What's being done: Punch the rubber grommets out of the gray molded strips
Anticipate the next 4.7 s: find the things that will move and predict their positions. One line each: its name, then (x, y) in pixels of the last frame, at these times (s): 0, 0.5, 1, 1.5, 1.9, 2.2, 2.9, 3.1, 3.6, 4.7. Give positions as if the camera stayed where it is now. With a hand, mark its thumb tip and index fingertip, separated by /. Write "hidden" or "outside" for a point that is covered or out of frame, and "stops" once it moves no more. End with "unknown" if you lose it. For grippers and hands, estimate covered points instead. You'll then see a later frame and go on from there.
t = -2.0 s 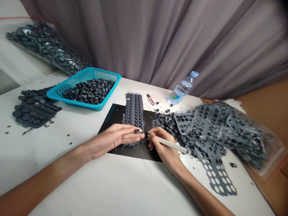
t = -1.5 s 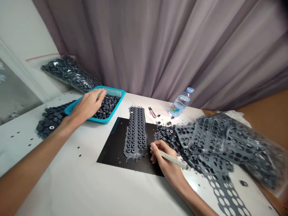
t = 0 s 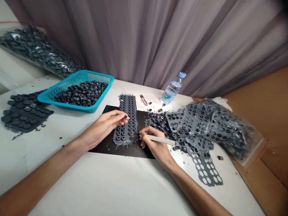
gray molded grommet strip: (127, 120) (126, 117) (124, 115) (123, 123) (123, 123) (123, 123) (126, 123) (126, 123) (127, 126) (128, 127)
white pen-shaped punch tool: (159, 139) (158, 145) (158, 148) (156, 147) (160, 148) (157, 148) (158, 148) (158, 148) (156, 151) (163, 149)
left hand: (125, 114)/(128, 116) (129, 123)/(134, 125) (128, 120)/(135, 123) (106, 99)/(113, 103) (81, 92)/(87, 89) (118, 118)/(120, 119) (130, 141)/(135, 140) (130, 142)/(134, 140) (121, 114)/(122, 116) (122, 111)/(134, 124)
right hand: (142, 134)/(141, 136) (140, 136)/(138, 139) (139, 137)/(137, 138) (137, 138)/(135, 142) (140, 140)/(138, 143) (138, 140)/(138, 144) (139, 141)/(139, 144) (138, 140)/(138, 144) (138, 143)/(138, 148) (142, 140)/(142, 146)

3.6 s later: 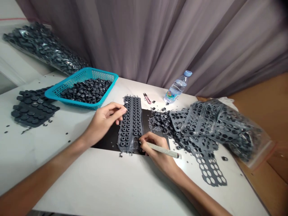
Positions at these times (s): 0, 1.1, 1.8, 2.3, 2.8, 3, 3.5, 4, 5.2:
white pen-shaped punch tool: (161, 149) (167, 147) (167, 143) (169, 142) (168, 143) (166, 143) (170, 141) (164, 144) (168, 141)
black rubber grommet: hidden hidden hidden hidden hidden (144, 139) (128, 114) hidden hidden
left hand: (126, 112)/(127, 114) (127, 109)/(139, 122) (80, 78)/(86, 73) (141, 135)/(144, 133) (140, 140)/(145, 138) (141, 141)/(145, 140) (127, 109)/(129, 111) (87, 89)/(90, 84) (93, 91)/(94, 84)
right hand: (143, 141)/(142, 145) (146, 138)/(146, 143) (149, 136)/(149, 140) (149, 136)/(149, 139) (149, 139)/(148, 141) (149, 139)/(148, 141) (150, 135)/(150, 138) (145, 139)/(144, 141) (150, 135)/(150, 137)

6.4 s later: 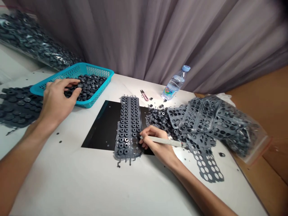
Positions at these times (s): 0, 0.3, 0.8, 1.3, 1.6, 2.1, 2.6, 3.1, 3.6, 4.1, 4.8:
white pen-shaped punch tool: (163, 141) (161, 141) (160, 144) (166, 137) (165, 137) (162, 139) (162, 139) (160, 138) (161, 138) (164, 135) (164, 135)
left hand: (81, 86)/(79, 81) (126, 117)/(127, 118) (135, 127)/(135, 131) (74, 82)/(74, 78) (131, 114)/(133, 115) (136, 114)/(136, 117) (91, 88)/(91, 83) (133, 132)/(137, 134) (98, 86)/(97, 86) (140, 123)/(140, 125) (138, 128)/(141, 128)
right hand: (143, 136)/(143, 137) (142, 136)/(141, 137) (140, 137)/(141, 141) (147, 130)/(147, 131) (146, 130)/(146, 132) (145, 133)/(145, 136) (141, 131)/(141, 133) (140, 131)/(141, 134) (141, 132)/(140, 134) (145, 128)/(146, 129) (145, 126)/(145, 129)

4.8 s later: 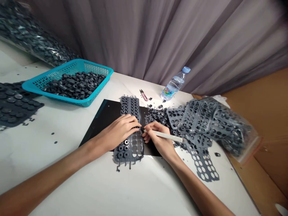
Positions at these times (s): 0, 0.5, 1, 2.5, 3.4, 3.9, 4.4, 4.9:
gray molded grommet strip: (130, 129) (130, 129) (131, 132) (131, 132) (132, 136) (133, 137) stops
white pen-shaped punch tool: (165, 136) (164, 137) (165, 137) (163, 139) (165, 137) (169, 138) (163, 138) (162, 141)
left hand: (138, 129)/(141, 128) (141, 129)/(141, 130) (85, 85)/(86, 82) (79, 80)/(79, 74) (141, 133)/(143, 132) (89, 83)/(88, 79) (138, 128)/(138, 130) (112, 93)/(113, 93)
right hand: (146, 127)/(146, 129) (145, 130)/(145, 132) (146, 131)/(146, 133) (143, 135)/(143, 137) (148, 130)/(147, 132) (150, 130)/(148, 132) (145, 132)/(144, 134) (144, 134)/(143, 137)

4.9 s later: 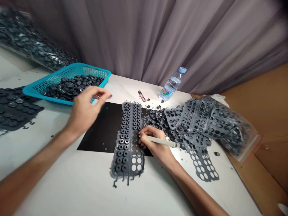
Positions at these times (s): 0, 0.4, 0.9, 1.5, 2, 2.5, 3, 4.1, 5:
gray molded grommet strip: (130, 138) (130, 138) (130, 141) (131, 141) (131, 141) (131, 141) (131, 142) (131, 142) (127, 147)
white pen-shaped punch tool: (159, 141) (166, 136) (165, 137) (166, 137) (161, 138) (162, 140) (162, 137) (166, 135) (163, 136)
left hand: (109, 95)/(110, 95) (108, 97)/(109, 94) (140, 131)/(142, 131) (74, 80)/(72, 76) (137, 130)/(138, 128) (137, 130)/(137, 131) (136, 132)/(140, 130) (134, 115)/(136, 112) (137, 129)/(138, 129)
right hand: (142, 135)/(141, 137) (148, 131)/(148, 132) (146, 130)/(146, 133) (147, 130)/(146, 132) (143, 131)/(143, 134) (144, 132)/(143, 135) (144, 130)/(143, 133) (148, 127)/(148, 129) (144, 130)/(144, 132)

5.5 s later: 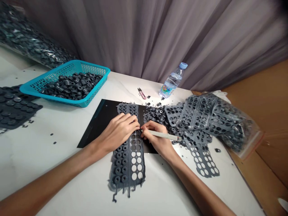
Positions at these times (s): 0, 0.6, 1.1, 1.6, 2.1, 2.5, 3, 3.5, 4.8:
white pen-shaped punch tool: (161, 134) (161, 135) (159, 133) (157, 136) (163, 130) (161, 130) (160, 131) (158, 131) (161, 126)
left hand: (139, 127)/(139, 128) (82, 84)/(82, 77) (133, 127)/(135, 128) (129, 113)/(130, 115) (99, 89)/(103, 84) (138, 124)/(141, 124) (94, 80)/(95, 79) (132, 119)/(134, 119) (138, 119)/(140, 117)
right hand: (143, 129)/(143, 131) (143, 127)/(143, 129) (141, 128)/(139, 130) (140, 130)/(138, 131) (145, 123)/(145, 125) (144, 124)/(144, 127) (144, 125)/(143, 127) (140, 125)/(140, 126) (145, 120)/(144, 122)

